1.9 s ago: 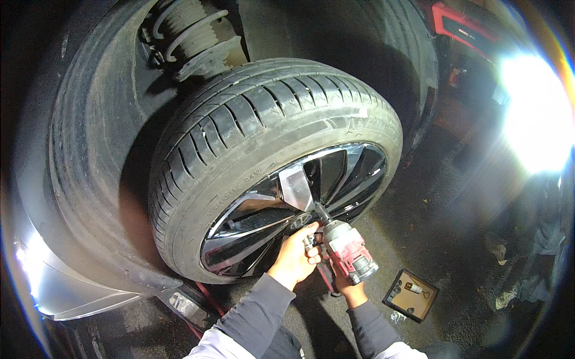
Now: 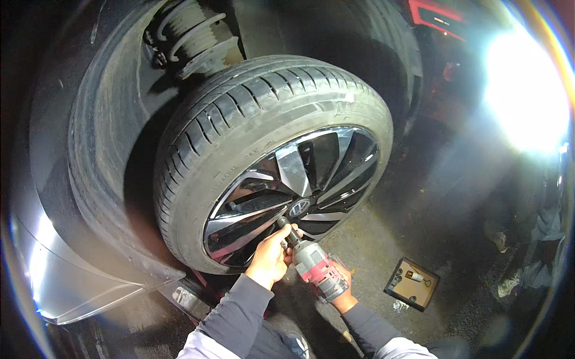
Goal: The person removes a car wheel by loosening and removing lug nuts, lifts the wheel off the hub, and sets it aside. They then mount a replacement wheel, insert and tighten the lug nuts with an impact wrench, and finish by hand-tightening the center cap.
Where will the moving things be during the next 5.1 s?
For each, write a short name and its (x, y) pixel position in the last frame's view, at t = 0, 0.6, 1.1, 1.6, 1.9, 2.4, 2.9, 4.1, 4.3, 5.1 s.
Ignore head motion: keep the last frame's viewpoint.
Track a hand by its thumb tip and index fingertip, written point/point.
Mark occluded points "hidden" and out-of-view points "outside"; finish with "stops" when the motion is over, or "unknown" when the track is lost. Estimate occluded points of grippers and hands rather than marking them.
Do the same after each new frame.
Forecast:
red and grey cordless impact wrench: (317, 268) (307, 264) (309, 260) (348, 282) (345, 282) (340, 276) (325, 267) (318, 262) stops
left hand: (287, 225)/(296, 227) (283, 224)/(293, 227) (285, 224)/(296, 227) (297, 228)/(303, 228) (296, 227)/(304, 230) (299, 229)/(305, 231) (293, 228)/(297, 227) (296, 222)/(310, 229) (297, 223)/(303, 230) (303, 224)/(304, 231)
right hand: (315, 277)/(318, 264) (305, 272)/(310, 259) (314, 265)/(318, 250) (338, 285)/(341, 274) (337, 284)/(340, 274) (333, 282)/(336, 273) (323, 275)/(326, 264) (320, 263)/(322, 247) (300, 277)/(300, 265) (315, 266)/(314, 260)

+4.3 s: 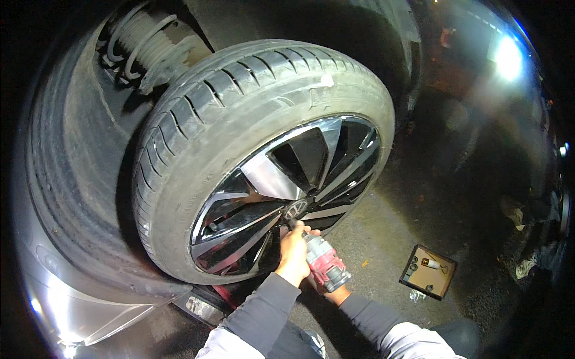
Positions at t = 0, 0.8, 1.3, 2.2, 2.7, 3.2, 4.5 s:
red and grey cordless impact wrench: (324, 262) (324, 263) (322, 263) (335, 260) (332, 254) (329, 247) (325, 255)
left hand: (299, 221)/(307, 228) (306, 222)/(307, 229) (305, 221)/(305, 228) (309, 221)/(320, 225) (300, 213)/(314, 216) (289, 205)/(311, 209) (294, 208)/(308, 216)
right hand: (310, 275)/(309, 263) (323, 263)/(322, 256) (313, 268)/(319, 254) (332, 264)/(336, 251) (330, 259)/(332, 246) (318, 259)/(319, 244) (322, 262)/(328, 241)

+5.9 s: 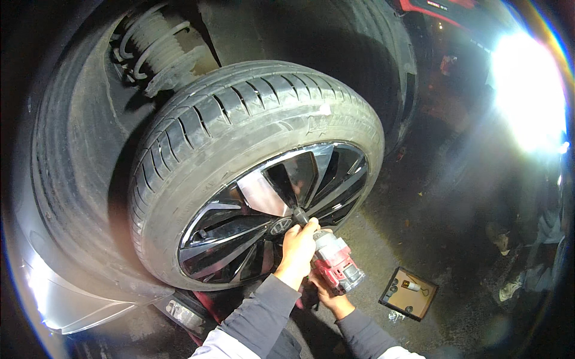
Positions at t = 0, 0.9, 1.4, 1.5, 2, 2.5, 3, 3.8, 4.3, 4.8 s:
red and grey cordless impact wrench: (335, 260) (334, 253) (338, 255) (342, 263) (335, 270) (331, 264) (331, 261) (329, 262) (328, 262) (341, 279)
left hand: (313, 219)/(318, 226) (312, 213)/(318, 222) (317, 217)/(325, 226) (322, 224)/(329, 233) (316, 234)/(323, 243) (310, 228)/(319, 236) (309, 226)/(315, 233) (311, 226)/(315, 233) (311, 227)/(317, 235) (324, 241)/(330, 249)
right hand: (306, 275)/(309, 264) (311, 271)/(315, 255) (316, 272)/(321, 251) (320, 272)/(326, 251) (318, 279)/(321, 262) (314, 274)/(317, 260) (311, 276)/(312, 269) (310, 277)/(311, 263) (315, 276)/(317, 260) (313, 281)/(321, 259)

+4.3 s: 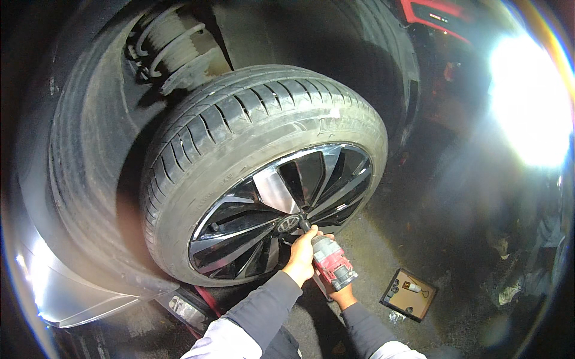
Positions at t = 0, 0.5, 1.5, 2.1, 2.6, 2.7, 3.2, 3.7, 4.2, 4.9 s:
red and grey cordless impact wrench: (332, 261) (343, 277) (302, 273) (302, 273) (302, 274) (301, 274) (310, 299) (317, 314) (312, 311) (313, 317)
left hand: (315, 226)/(321, 234) (328, 240)/(334, 248) (278, 236)/(288, 243) (282, 234)/(287, 242) (281, 234)/(286, 242) (281, 234)/(286, 241) (300, 262)/(303, 270) (320, 289)/(320, 291) (314, 287)/(310, 289) (319, 290)/(320, 289)
right hand: (318, 275)/(320, 259) (317, 279)/(324, 258) (292, 284)/(296, 269) (285, 287)/(285, 271) (290, 285)/(293, 270) (288, 288)/(289, 272) (294, 304)/(296, 294) (321, 317)/(319, 305) (300, 200)/(347, 160) (287, 205)/(329, 152)

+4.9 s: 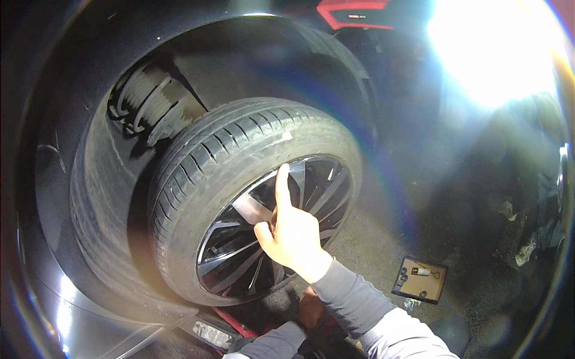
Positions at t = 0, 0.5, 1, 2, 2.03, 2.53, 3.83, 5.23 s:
red and grey cordless impact wrench: (328, 319) (327, 313) (329, 314) (327, 312) (328, 312) (333, 317) (482, 301) (480, 306)
left hand: (328, 292)/(330, 291) (326, 296)/(320, 290) (330, 292)/(326, 293) (328, 292)/(325, 292) (328, 291)/(325, 292) (330, 288)/(329, 291) (351, 299)/(355, 296) (337, 307)/(331, 297)
right hand: (271, 221)/(297, 168) (279, 219)/(301, 167) (293, 220)/(305, 180) (344, 193)/(321, 182) (345, 193)/(323, 182) (325, 311)/(339, 285) (483, 305)/(496, 283) (406, 287)/(419, 279)

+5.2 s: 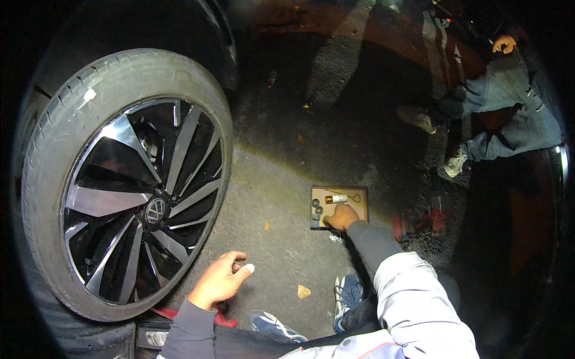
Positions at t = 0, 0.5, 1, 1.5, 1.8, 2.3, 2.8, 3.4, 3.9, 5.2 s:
bunch of grey lug nut caps: (316, 212) (314, 209) (314, 209) (315, 211) (316, 209) (304, 202) (183, 256) (180, 260) (185, 260) (184, 290)
left hand: (251, 269)/(242, 259) (253, 267)/(245, 258) (250, 266)/(243, 256) (248, 265)/(241, 255) (246, 265)/(238, 253) (236, 238)/(242, 236) (173, 229)/(195, 223) (164, 234)/(191, 229) (166, 235)/(193, 229) (192, 228)/(225, 242)
right hand: (327, 219)/(339, 207) (318, 221)/(319, 196) (316, 221)/(321, 196) (318, 223)/(318, 199) (320, 222)/(319, 201) (309, 212)/(304, 188) (196, 252)/(184, 211) (208, 150)/(197, 101) (208, 151)/(200, 105) (211, 253)/(206, 245)

